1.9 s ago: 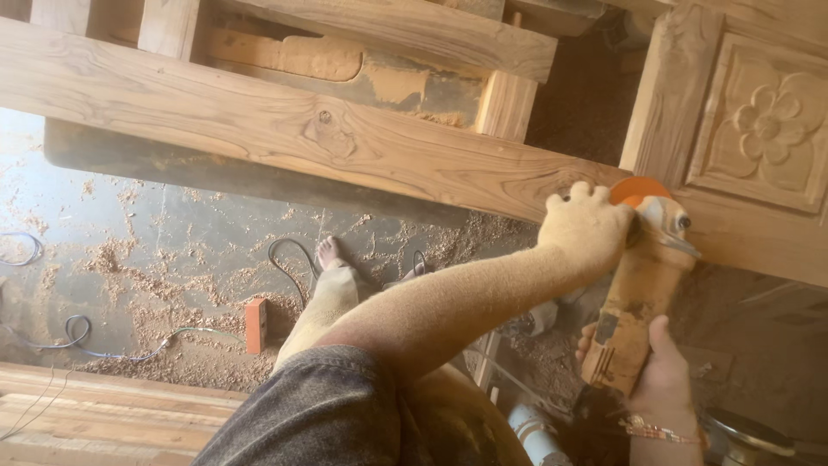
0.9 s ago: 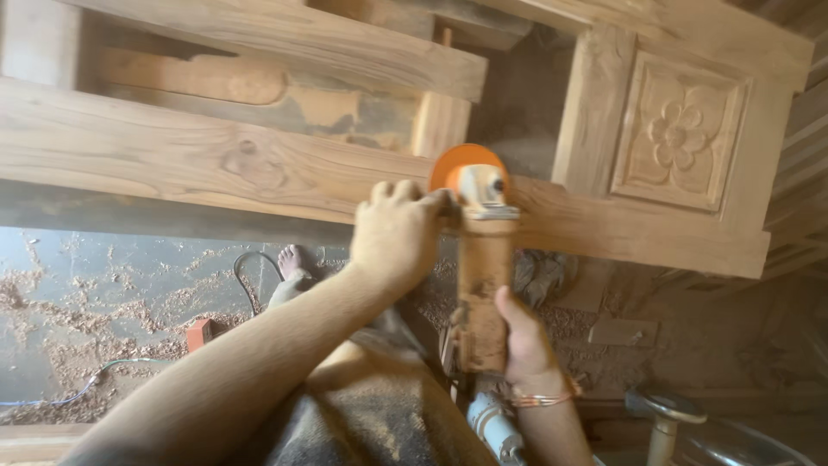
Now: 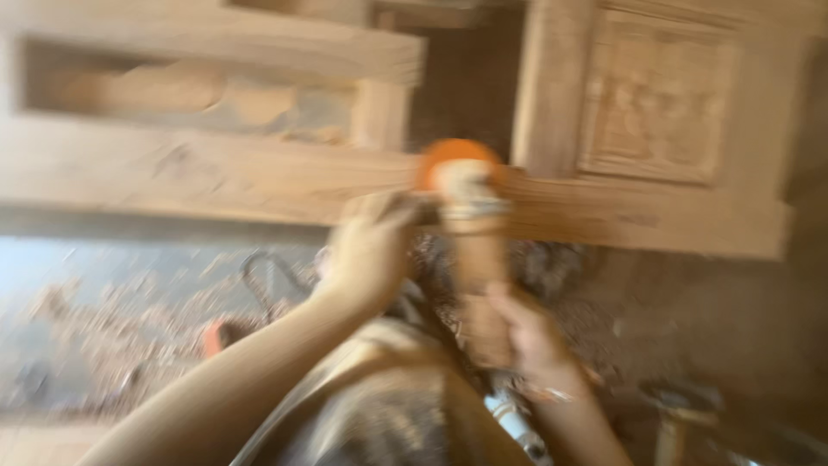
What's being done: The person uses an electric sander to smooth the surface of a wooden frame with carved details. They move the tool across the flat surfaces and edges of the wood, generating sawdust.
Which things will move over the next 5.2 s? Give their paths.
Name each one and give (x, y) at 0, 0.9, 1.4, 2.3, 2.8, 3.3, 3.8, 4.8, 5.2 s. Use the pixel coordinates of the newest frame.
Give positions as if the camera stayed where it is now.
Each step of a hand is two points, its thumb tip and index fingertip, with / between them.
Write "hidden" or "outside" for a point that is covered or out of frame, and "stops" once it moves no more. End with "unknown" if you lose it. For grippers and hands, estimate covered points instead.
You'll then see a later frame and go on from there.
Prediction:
electric sander with orange disc: (477, 249) (636, 331) (518, 312) (590, 319) (423, 279) (541, 302) (592, 306) (653, 376) (746, 427)
left hand: (403, 229)/(421, 211) (601, 304)/(611, 279) (463, 285)/(477, 275) (533, 295)/(551, 262) (356, 272)/(363, 252) (471, 295)/(487, 254) (543, 277)/(562, 260) (632, 353)/(636, 341) (732, 396)/(751, 373)
right hand: (501, 285)/(468, 300) (649, 366)/(606, 361) (532, 344)/(504, 348) (605, 348)/(569, 349) (447, 311)/(423, 309) (563, 340)/(526, 346) (604, 336)/(566, 341) (655, 405)/(619, 404) (693, 451)/(664, 434)

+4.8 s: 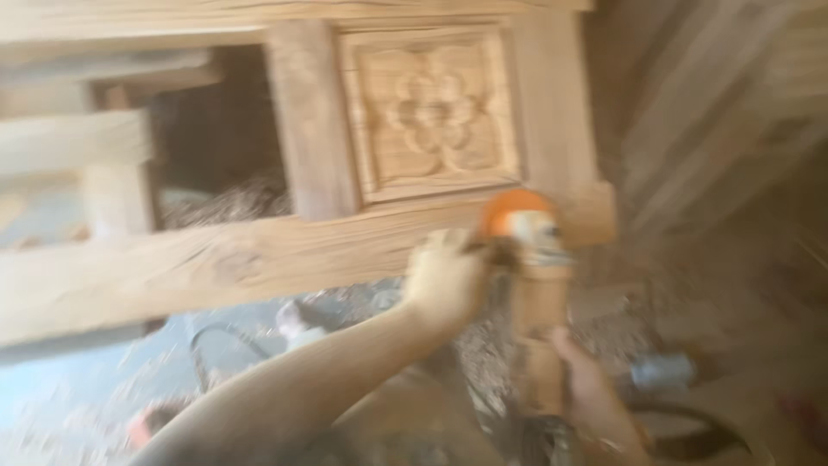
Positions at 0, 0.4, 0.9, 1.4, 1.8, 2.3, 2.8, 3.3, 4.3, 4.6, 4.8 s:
electric sander with orange disc: (540, 298) (646, 336) (410, 283) (323, 231) (437, 217) (574, 257) (575, 281) (399, 270) (633, 233) (614, 234) (595, 239)
left hand: (491, 274)/(499, 261) (603, 301)/(625, 271) (345, 264)/(348, 239) (256, 216)/(251, 187) (358, 189)/(382, 148) (515, 244)/(535, 203) (515, 267)/(530, 231) (339, 267)/(337, 238) (582, 196)/(589, 174) (573, 196)/(580, 174) (556, 198)/(563, 174)
right hand: (559, 331)/(526, 338) (610, 374)/(587, 362) (414, 350)/(415, 329) (335, 267)/(335, 261) (449, 241)/(430, 252) (588, 284)/(556, 289) (593, 310)/(555, 319) (416, 309)/(399, 299) (645, 251)/(605, 259) (619, 259)/(583, 264) (598, 264)/(564, 270)

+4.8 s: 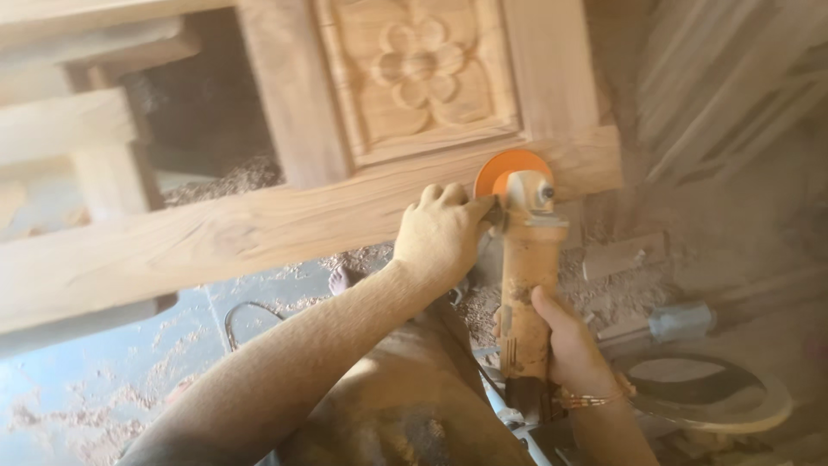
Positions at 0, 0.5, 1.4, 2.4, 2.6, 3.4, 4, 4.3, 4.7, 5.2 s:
electric sander with orange disc: (529, 263) (419, 279) (220, 184) outside outside (44, 94) outside outside outside (4, 130)
left hand: (483, 225)/(491, 202) (357, 271)/(353, 251) (119, 187)/(105, 162) outside outside outside outside outside outside outside
right hand: (538, 287)/(508, 293) (433, 322)/(426, 301) (278, 254)/(290, 241) outside outside (87, 120)/(104, 148) outside outside outside (50, 148)/(66, 175)

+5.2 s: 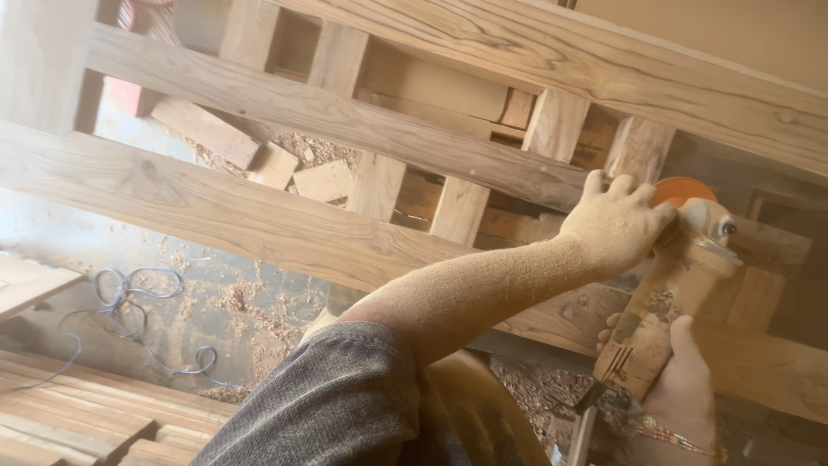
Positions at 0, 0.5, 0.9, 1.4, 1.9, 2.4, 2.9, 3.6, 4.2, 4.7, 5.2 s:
electric sander with orange disc: (666, 290) (473, 208) (251, 127) (396, 182) (342, 157) (325, 53) (252, 131) (244, 28) (103, 71) (190, 114) (420, 175)
left hand: (645, 247)/(668, 202) (431, 159)/(444, 135) (197, 71)/(208, 77) (345, 130)/(364, 102) (298, 112)/(308, 112) (288, 7)/(291, 2) (202, 96)/(212, 98) outside (29, 35)/(42, 42) (115, 72)/(130, 74) (375, 135)/(387, 101)
right hand: (689, 316)/(630, 307) (488, 229)/(452, 239) (257, 143)/(251, 147) (409, 200)/(381, 212) (354, 181)/(337, 189) (322, 59)/(310, 82) (258, 149)/(259, 162) (249, 35)/(247, 64) (98, 84)/(115, 108) (213, 144)/(214, 160) (439, 199)/(413, 209)

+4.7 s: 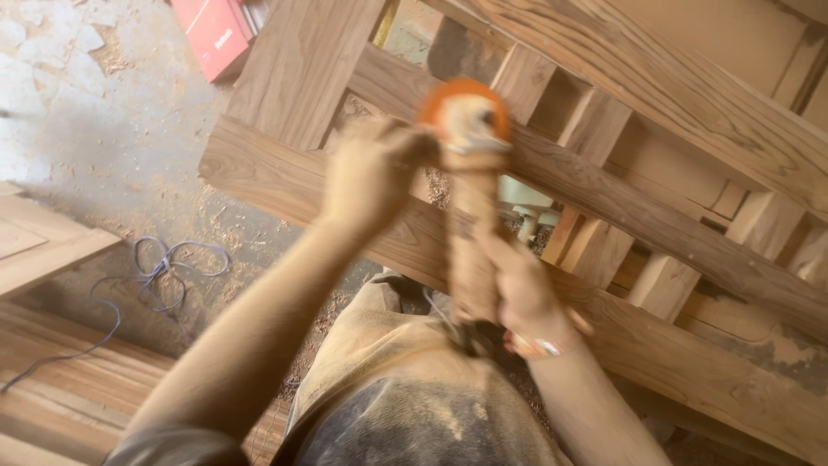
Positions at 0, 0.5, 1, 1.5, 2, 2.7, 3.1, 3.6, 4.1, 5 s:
electric sander with orange disc: (472, 198) (660, 287) (424, 170) (594, 242) (805, 376) (665, 272) (735, 346) outside (729, 336) (726, 339)
left hand: (417, 149)/(431, 154) (622, 240)/(640, 210) (360, 124)/(375, 128) (564, 191)/(570, 197) (797, 332)/(806, 309) (637, 233)/(636, 222) (719, 300)/(736, 299) outside (696, 304)/(697, 285) (690, 315)/(692, 289)
right hand: (485, 230)/(462, 234) (673, 312)/(623, 305) (428, 196)/(415, 213) (600, 277)/(563, 278) (810, 401)/(756, 380) (679, 310)/(635, 304) (720, 376)/(681, 375) outside/(791, 432) (746, 369)/(694, 352) (741, 371)/(691, 358)

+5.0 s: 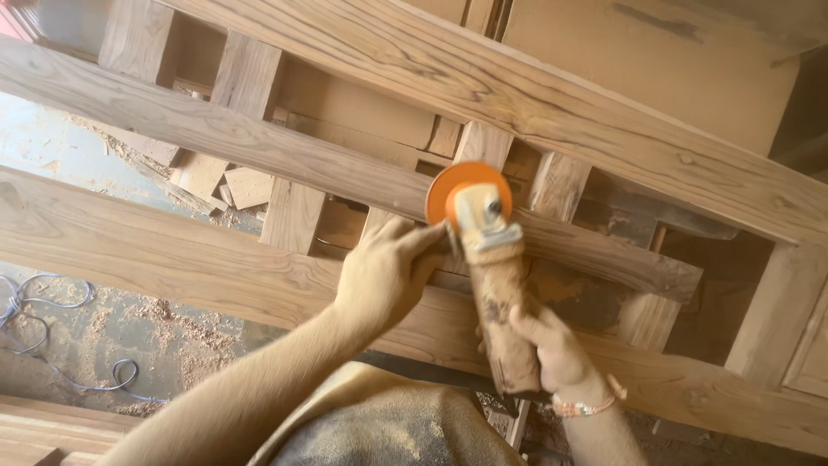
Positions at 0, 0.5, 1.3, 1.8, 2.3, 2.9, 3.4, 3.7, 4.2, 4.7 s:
electric sander with orange disc: (495, 276) (550, 143) (536, 299) (642, 174) (573, 300) (608, 215) (444, 138) (435, 130) (649, 267) (691, 286)
left hand: (438, 256)/(443, 227) (501, 93)/(502, 97) (488, 276)/(493, 251) (601, 119)/(601, 120) (536, 273)/(534, 268) (567, 168)/(586, 140) (381, 78)/(396, 87) (388, 59)/(388, 62) (612, 210)/(626, 198) (677, 247)/(686, 216)
right hand: (518, 307)/(490, 303) (568, 161)/(534, 171) (552, 338)/(519, 328) (659, 191)/(621, 193) (586, 341)/(545, 333) (623, 240)/(584, 238) (446, 185)/(430, 185) (446, 156)/(421, 155) (658, 292)/(618, 287) (702, 308)/(660, 301)

